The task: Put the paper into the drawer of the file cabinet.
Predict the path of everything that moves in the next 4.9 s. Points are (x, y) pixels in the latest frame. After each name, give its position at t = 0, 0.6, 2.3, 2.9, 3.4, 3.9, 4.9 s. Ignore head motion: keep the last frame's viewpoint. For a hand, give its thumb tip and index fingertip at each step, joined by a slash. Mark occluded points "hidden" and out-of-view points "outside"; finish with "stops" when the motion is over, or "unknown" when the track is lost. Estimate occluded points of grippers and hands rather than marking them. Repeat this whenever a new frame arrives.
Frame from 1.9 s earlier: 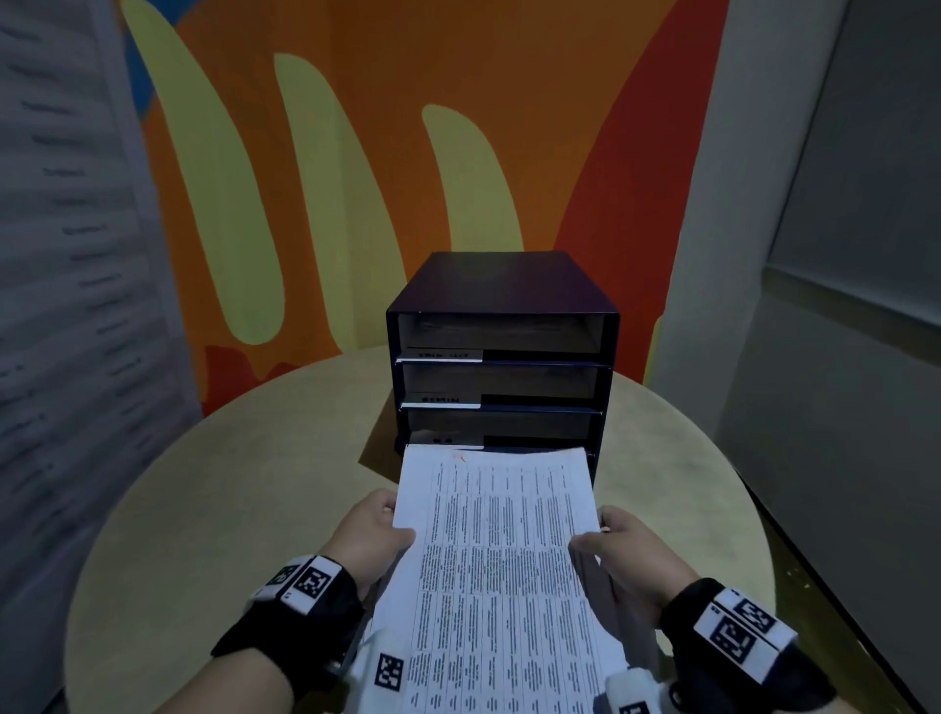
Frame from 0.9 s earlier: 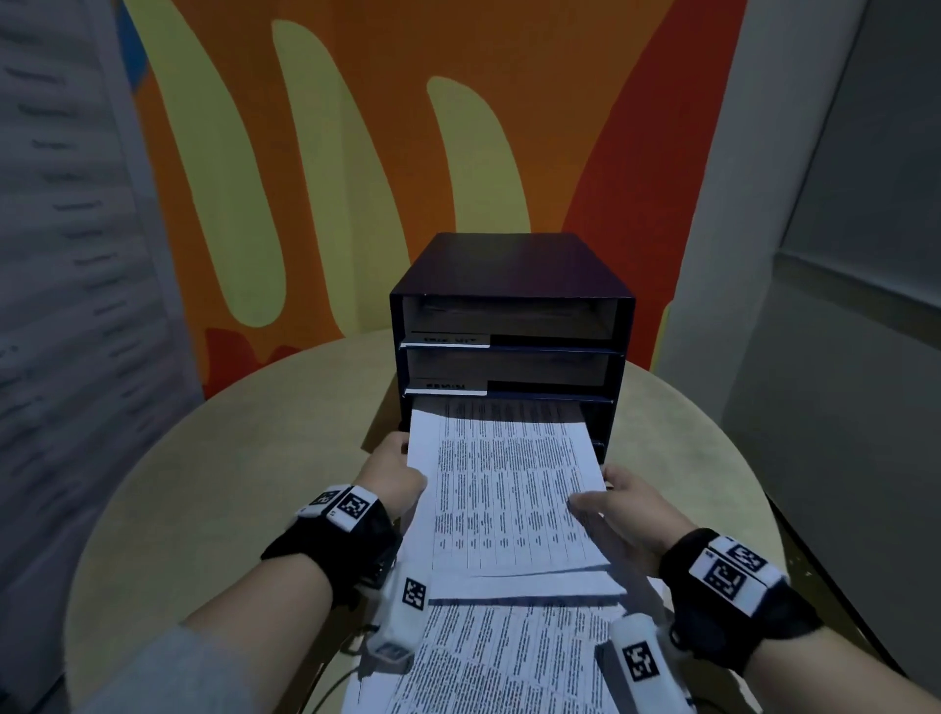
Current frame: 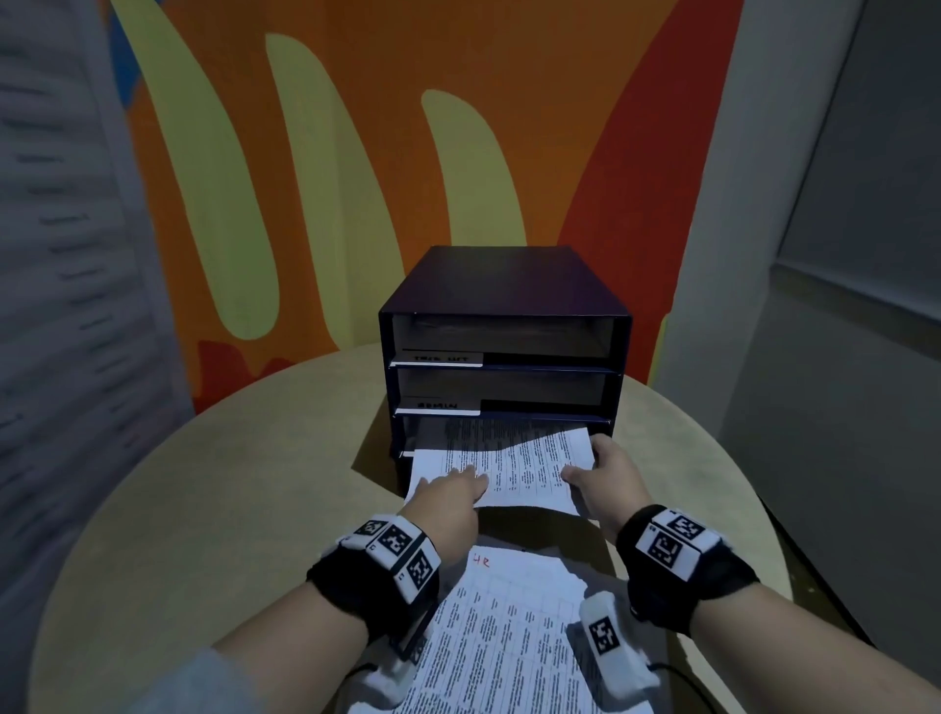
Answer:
left hand: (460, 508)/(485, 473) (452, 479)/(476, 448) unknown
right hand: (564, 467)/(566, 456) (539, 472)/(531, 462) unknown

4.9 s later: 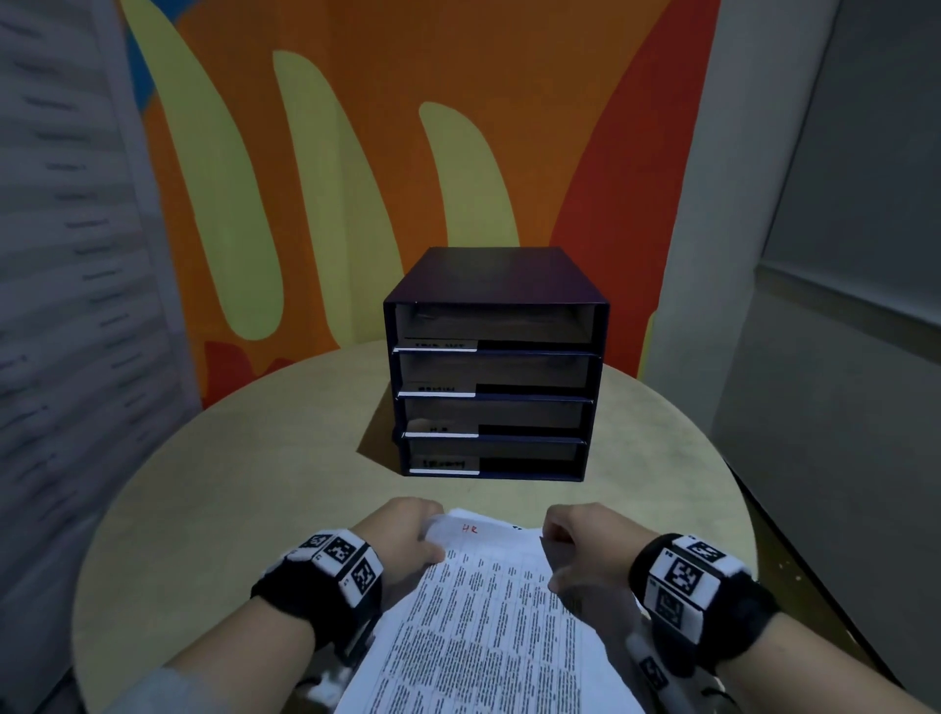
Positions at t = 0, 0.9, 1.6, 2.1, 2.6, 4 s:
printed paper with red HR mark: (482, 640) (503, 609) (497, 611) (494, 546) (492, 486) (513, 450)
left hand: (444, 546)/(437, 544) (408, 508)/(414, 511) (411, 509)/(412, 514) (405, 510)/(399, 495) (422, 480)/(430, 450) (466, 443)/(483, 448)
right hand: (546, 581)/(548, 540) (575, 506)/(566, 503) (567, 525)/(563, 524) (579, 541)/(573, 514) (561, 458)/(556, 446) (551, 449)/(558, 451)

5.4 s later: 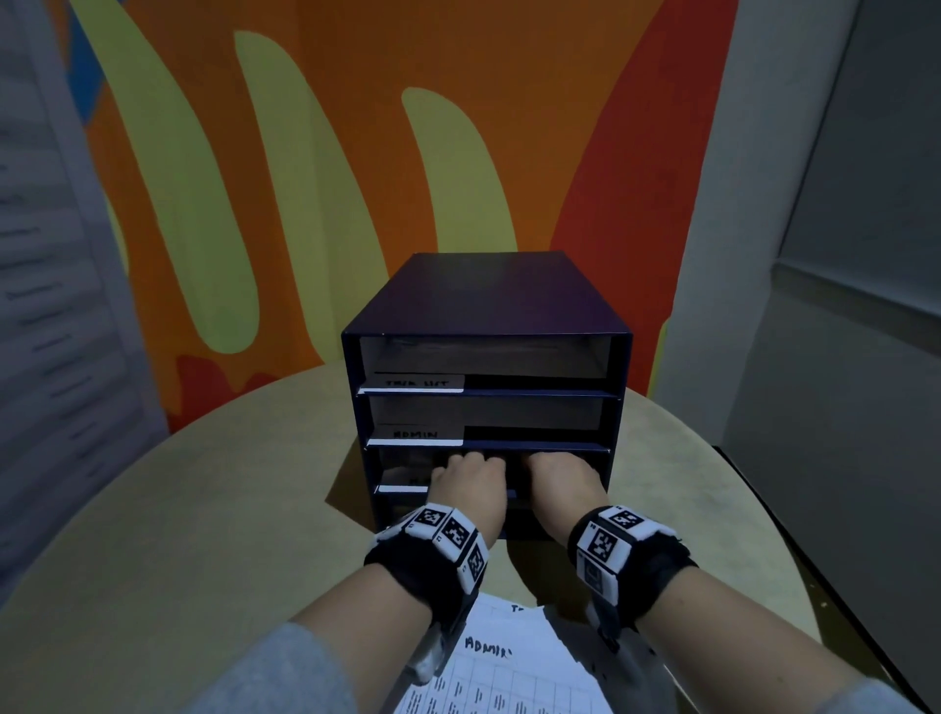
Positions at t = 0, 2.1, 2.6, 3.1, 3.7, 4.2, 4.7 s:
printed paper marked ADMIN: (507, 674) (507, 674) (507, 674) (507, 674) (478, 687) (483, 659) (483, 600)
right hand: (538, 482)/(527, 472) (535, 480)/(538, 480) (552, 500)/(535, 482) outside/(556, 651) (574, 591)/(602, 593) (573, 574)/(570, 548) (565, 559)/(548, 532)

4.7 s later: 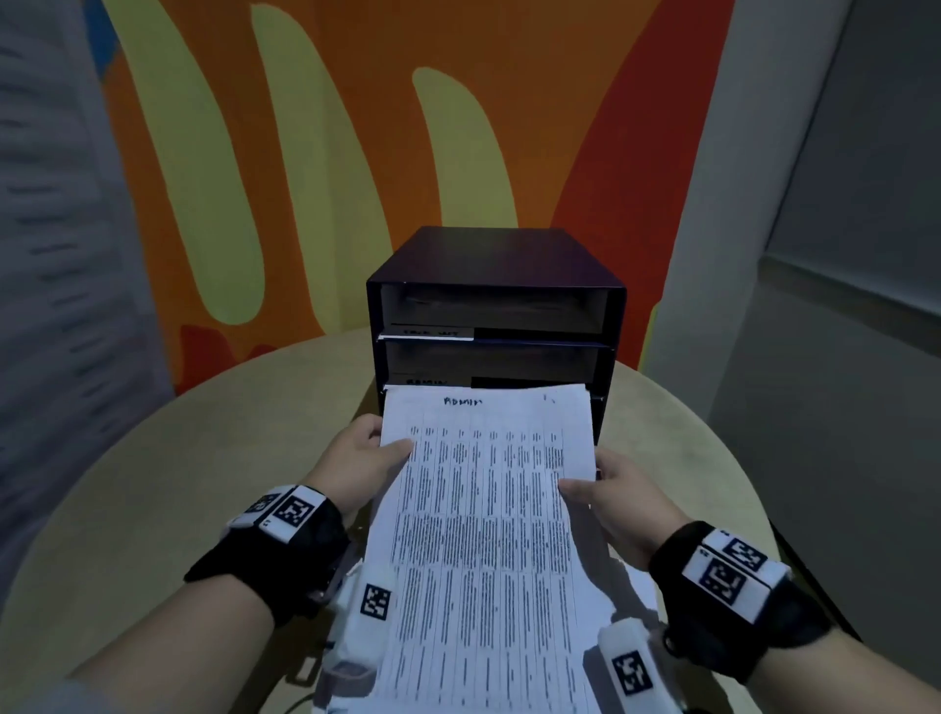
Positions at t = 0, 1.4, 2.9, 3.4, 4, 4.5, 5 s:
printed paper marked ADMIN: (482, 537) (480, 422) hidden hidden hidden hidden hidden
left hand: (409, 441)/(406, 435) (446, 487)/(495, 411) unknown
right hand: (560, 489)/(546, 466) (528, 410)/(532, 412) (540, 379)/(540, 381) unknown

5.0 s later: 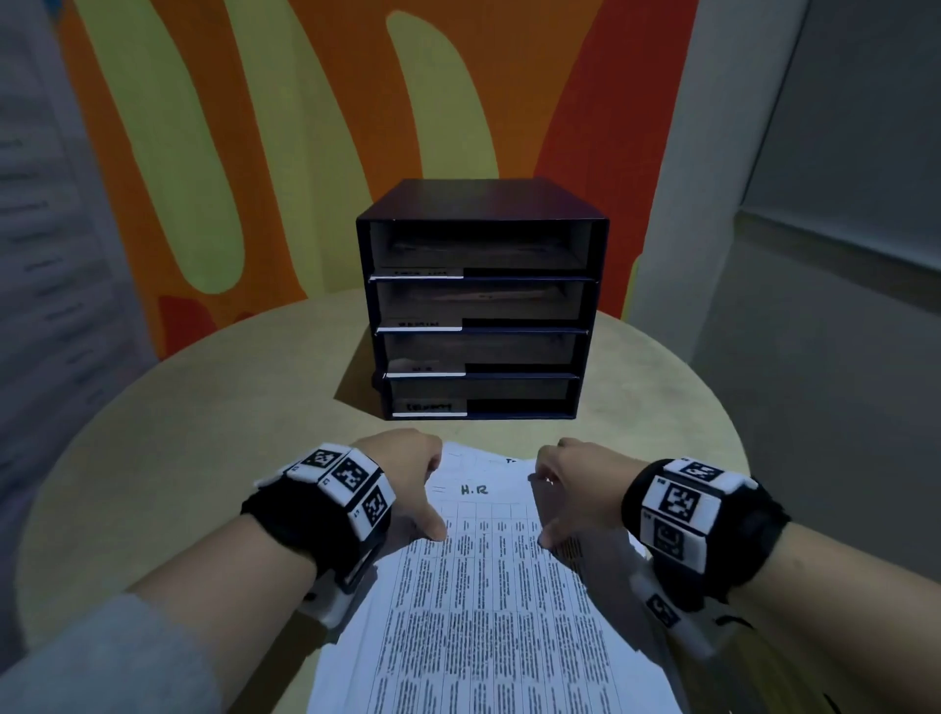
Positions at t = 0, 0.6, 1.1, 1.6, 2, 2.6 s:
printed paper with black H.R mark: (488, 618) (485, 590) (481, 517) (485, 508) (485, 511) (488, 453)
left hand: (450, 541)/(429, 477) (437, 452)/(412, 462) (415, 373)/(410, 389) (416, 392)/(409, 386) (409, 418)/(408, 413) (403, 446)/(415, 434)
right hand: (536, 544)/(538, 476) (543, 484)/(548, 448) (554, 404)/(563, 388) (565, 429)/(560, 413) (567, 463)/(568, 449) (577, 434)/(580, 424)

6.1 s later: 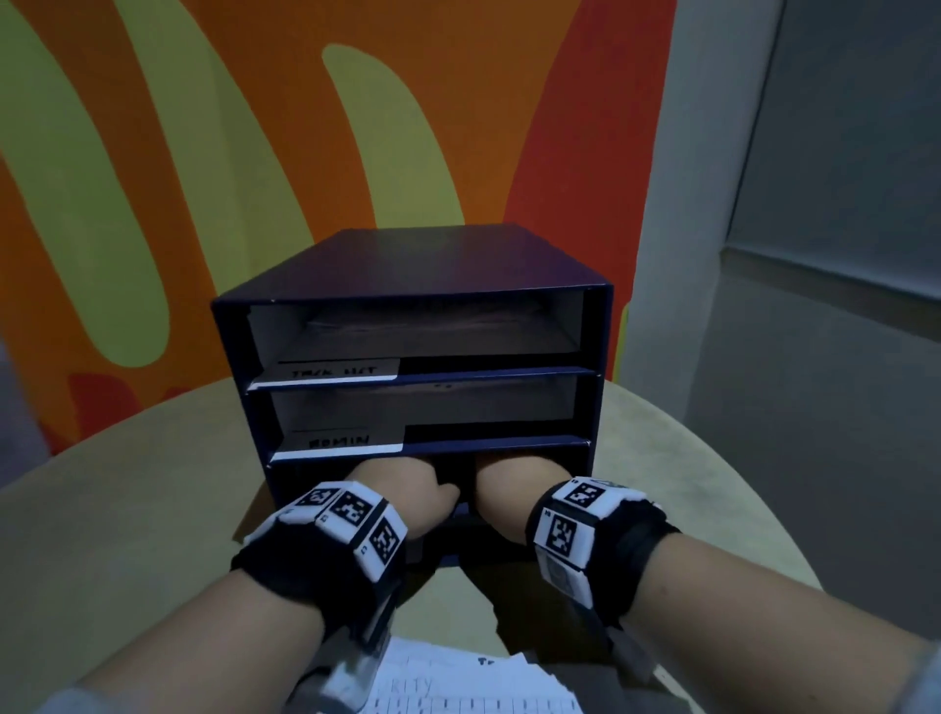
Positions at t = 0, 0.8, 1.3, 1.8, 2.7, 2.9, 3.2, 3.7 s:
printed paper with faint SECURITY heading: (463, 695) (463, 695) (455, 670) (468, 639) (485, 560) (483, 565) (484, 557) (475, 528)
left hand: (450, 478)/(415, 503) outside/(339, 688) (304, 610)/(304, 630) (277, 660)/(277, 627) (318, 629)/(350, 614) (322, 609)/(363, 582) (324, 592)/(360, 577) (333, 607)/(353, 584)
right hand: (488, 501)/(494, 501) outside/(550, 689) (543, 685)/(556, 608) (560, 689)/(555, 565) (571, 571)/(547, 565) (564, 578)/(544, 565) (570, 593)/(553, 580) (561, 559)/(550, 551)

